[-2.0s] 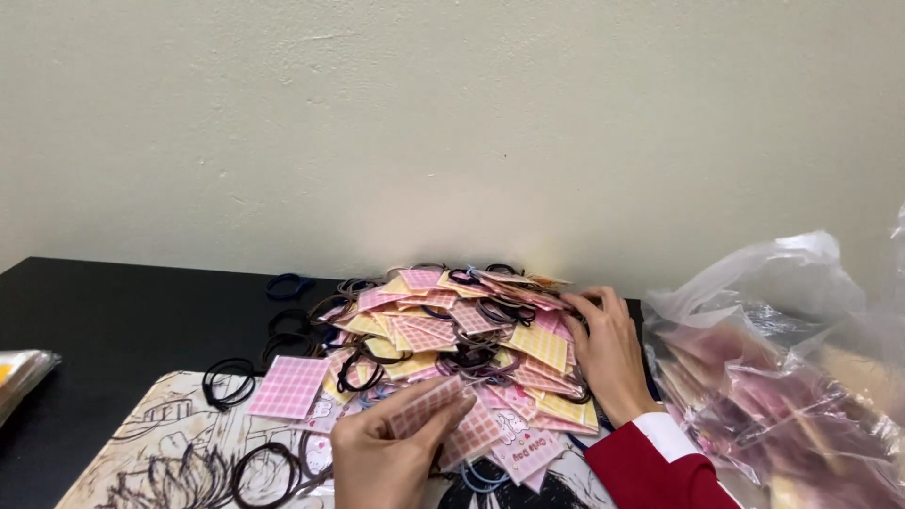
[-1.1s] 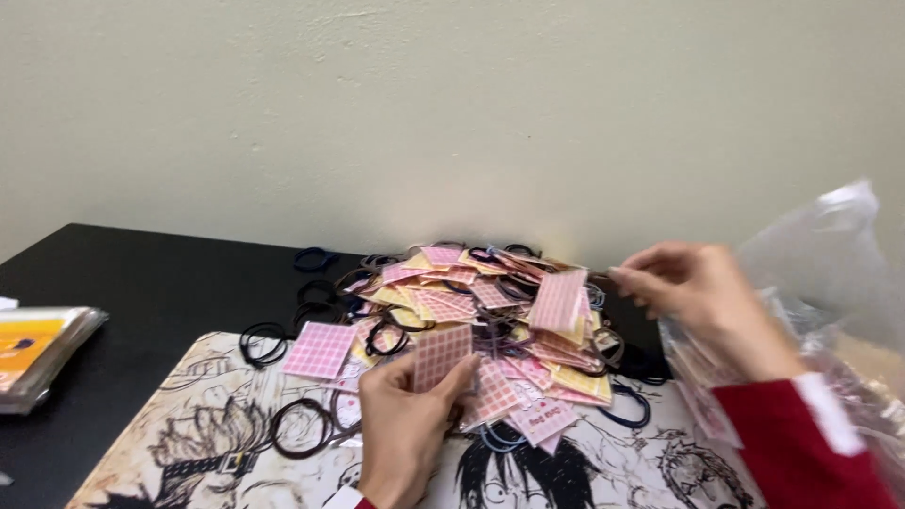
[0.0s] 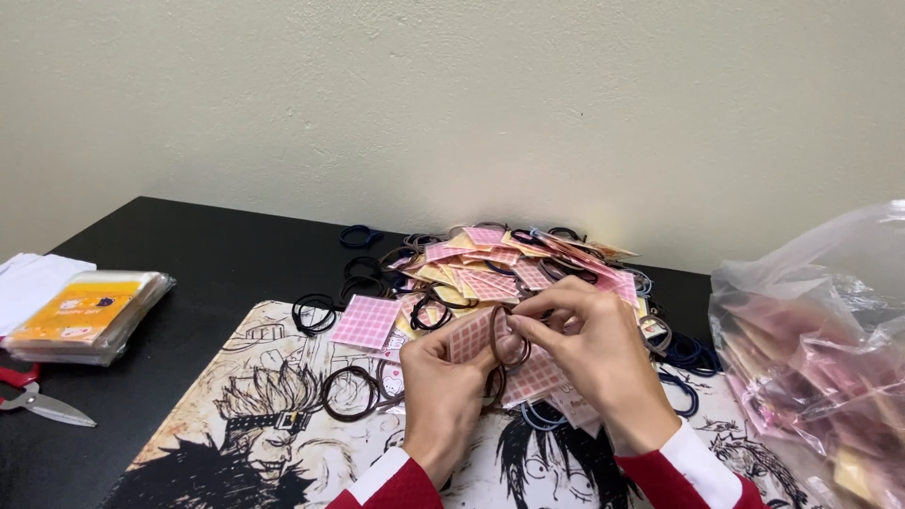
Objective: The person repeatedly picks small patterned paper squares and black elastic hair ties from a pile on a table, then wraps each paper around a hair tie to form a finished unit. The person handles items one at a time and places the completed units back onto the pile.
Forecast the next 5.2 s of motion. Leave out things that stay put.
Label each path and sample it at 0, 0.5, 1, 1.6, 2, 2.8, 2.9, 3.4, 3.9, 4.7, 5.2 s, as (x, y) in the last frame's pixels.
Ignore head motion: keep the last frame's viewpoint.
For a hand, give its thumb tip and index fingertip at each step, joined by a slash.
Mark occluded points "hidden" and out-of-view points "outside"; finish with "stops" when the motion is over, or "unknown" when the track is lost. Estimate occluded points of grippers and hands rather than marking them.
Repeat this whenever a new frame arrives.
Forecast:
pink checkered packet: (477, 336) (473, 340) (476, 337) (526, 314) (524, 306) (526, 298) (535, 309) (525, 314) (520, 299) stops
left hand: (515, 340)/(507, 312) (512, 350)/(503, 315) (518, 348)/(504, 319) (527, 321)/(515, 301) (520, 318)/(518, 296) (525, 330)/(518, 307) (549, 348)/(543, 332) (523, 312)/(522, 298) (509, 299)/(511, 280) (526, 307)/(525, 282) (508, 293)/(516, 281)
right hand: (515, 327)/(512, 315) (508, 333)/(504, 327) (537, 360)/(506, 341) (537, 320)/(536, 304) (543, 314)/(519, 314) (559, 301)/(550, 268) (563, 299)/(560, 243) (563, 285)/(555, 274) (584, 255)/(561, 283) (569, 280)/(562, 273) (562, 282)/(555, 274)

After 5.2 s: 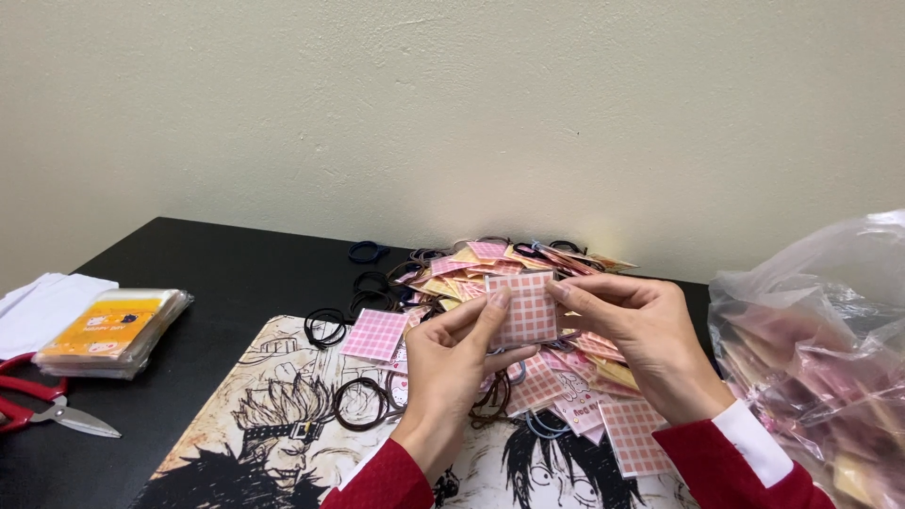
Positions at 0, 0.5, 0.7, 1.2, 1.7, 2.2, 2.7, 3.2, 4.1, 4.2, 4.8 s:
pink checkered packet: (522, 308) (524, 308) (514, 326) (526, 337) (691, 317) (903, 213) hidden hidden hidden hidden hidden
pink checkered packet: (536, 386) (536, 386) (536, 386) (536, 386) (536, 386) (526, 375) (537, 371) (553, 351) (509, 305) (501, 309) (525, 305)
left hand: (507, 304)/(515, 292) (514, 303)/(519, 290) (528, 316)/(520, 300) (511, 314)/(524, 315) (508, 326)/(514, 320) (533, 398)/(522, 384) (542, 401)/(536, 390) (548, 371)/(546, 340) (485, 290)/(521, 311) (502, 310)/(519, 306) (539, 334)/(536, 307)
right hand: (558, 292)/(552, 284) (559, 296)/(549, 289) (545, 312)/(536, 307) (557, 316)/(547, 311) (706, 283)/(694, 285) outside (856, 299)/(854, 308) (785, 283)/(788, 283) (544, 325)/(537, 306) (525, 344)/(516, 320) (530, 332)/(530, 298)

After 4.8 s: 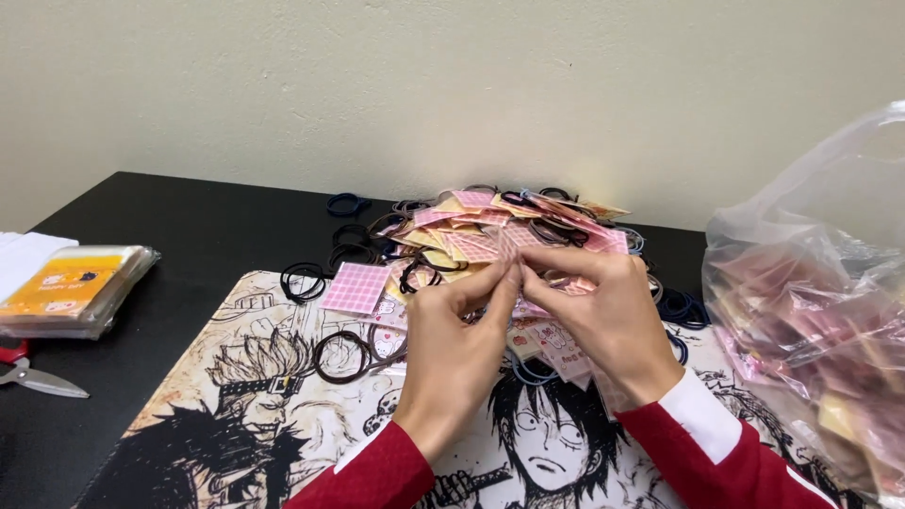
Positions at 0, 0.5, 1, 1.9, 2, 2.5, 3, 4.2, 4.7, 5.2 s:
pink checkered packet: (509, 252) (543, 279) (494, 261) (464, 281) (462, 284) (459, 280) (479, 288) (468, 278) (490, 254) (498, 256)
purple hair tie: hidden hidden hidden hidden (572, 235) (500, 238) (538, 262) (525, 267) (534, 262) (543, 261)
left hand: (523, 282)/(521, 254) (534, 307)/(543, 281) (517, 284)/(527, 285) (512, 289)/(508, 286) (502, 289)/(492, 278) (498, 290)/(494, 273) (524, 301)/(511, 280) (519, 292)/(518, 265) (516, 261)/(507, 252) (524, 259)/(515, 256)
right hand: (515, 281)/(515, 245) (552, 253)/(551, 236) (547, 270)/(528, 255) (568, 286)/(569, 276) (590, 259)/(582, 244) (504, 272)/(504, 258) (521, 282)/(516, 259) (498, 280)/(487, 265) (516, 248)/(494, 254) (514, 266)/(495, 279)

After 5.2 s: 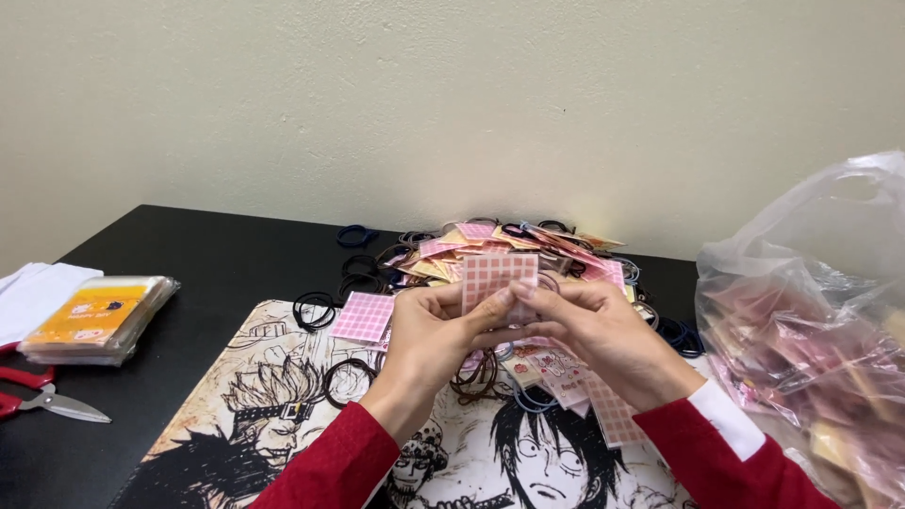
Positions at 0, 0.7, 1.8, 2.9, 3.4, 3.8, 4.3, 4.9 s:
pink checkered packet: (499, 287) (523, 281) (527, 292) (509, 307) (515, 307) (515, 305) (514, 301) (499, 315)
left hand: (523, 290)/(515, 287) (507, 279)/(502, 272) (521, 293)/(520, 293) (503, 300)/(513, 286) (520, 310)/(527, 289) (523, 308)/(528, 287) (509, 289)/(525, 287) (519, 297)/(508, 289)
right hand: (514, 296)/(497, 307) (534, 285)/(517, 280) (517, 339)/(501, 308) (562, 261)/(541, 284) (552, 282)/(545, 278) (551, 281)/(547, 276) (554, 278)/(548, 268) (526, 294)/(523, 287)

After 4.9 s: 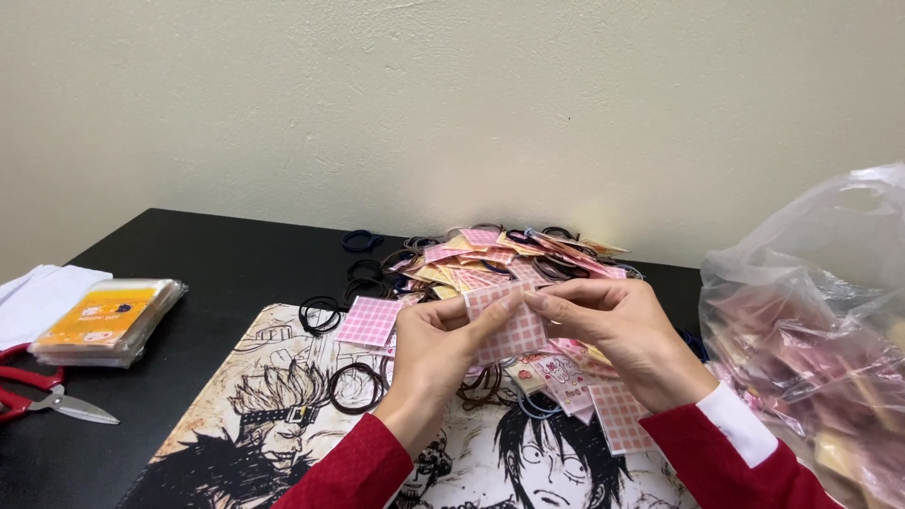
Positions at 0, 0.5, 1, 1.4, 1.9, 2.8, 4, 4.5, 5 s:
pink checkered packet: (505, 321) (522, 318) (877, 232) hidden hidden hidden hidden hidden hidden
yellow checkered packet: hidden hidden (594, 298) (594, 298) (588, 296) (553, 285) (505, 313) (527, 311) (504, 313)
left hand: (525, 303)/(514, 295) (487, 291)/(509, 291) (525, 355)/(533, 335) (533, 398)/(530, 373) (538, 389)/(537, 379) (565, 367)/(537, 281) (516, 313)/(501, 280) (527, 335)/(519, 288) (525, 323)/(512, 292)
right hand: (532, 300)/(529, 293) (552, 301)/(548, 299) (901, 208)/outside (809, 259)/(829, 242) (580, 327)/(589, 295) (556, 296)/(565, 292) (517, 322)/(512, 298) (538, 304)/(534, 289) (546, 305)/(537, 288)

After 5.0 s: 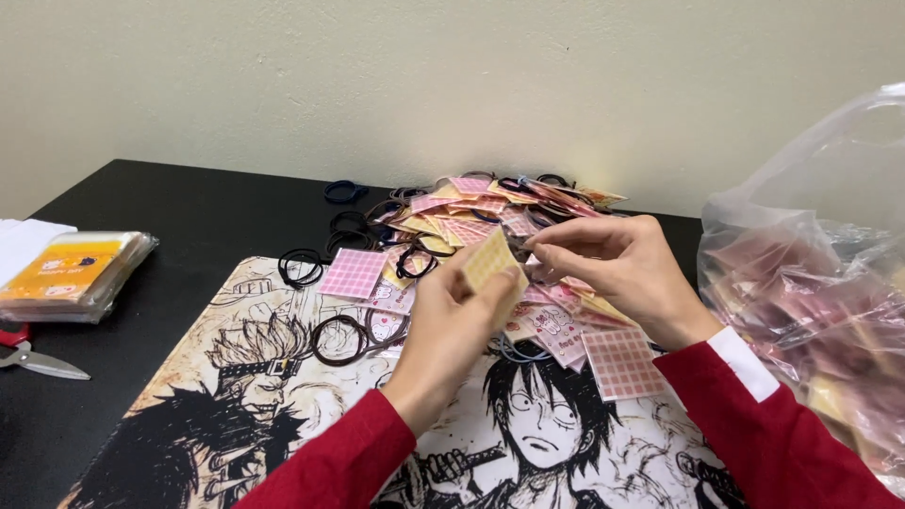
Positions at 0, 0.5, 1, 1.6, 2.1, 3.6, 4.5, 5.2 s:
yellow checkered packet: (493, 264) (482, 277) (484, 286) (473, 282) (468, 290) (457, 289) (474, 288) (466, 276)
dark brown hair tie: hidden hidden hidden hidden hidden (545, 347) (535, 270) (517, 268)
left hand: (516, 273)/(503, 241) (543, 293)/(523, 280) (541, 301)/(523, 283) (520, 301)/(494, 270) (509, 291)/(499, 281) (485, 288)/(478, 270) (517, 299)/(500, 272) (525, 287)/(505, 260)
right hand: (538, 255)/(529, 237) (576, 266)/(571, 245) (619, 264)/(611, 257) (692, 278)/(679, 277) (661, 344)/(668, 308) (528, 371)/(528, 354) (503, 277)/(511, 258) (494, 276)/(489, 270)

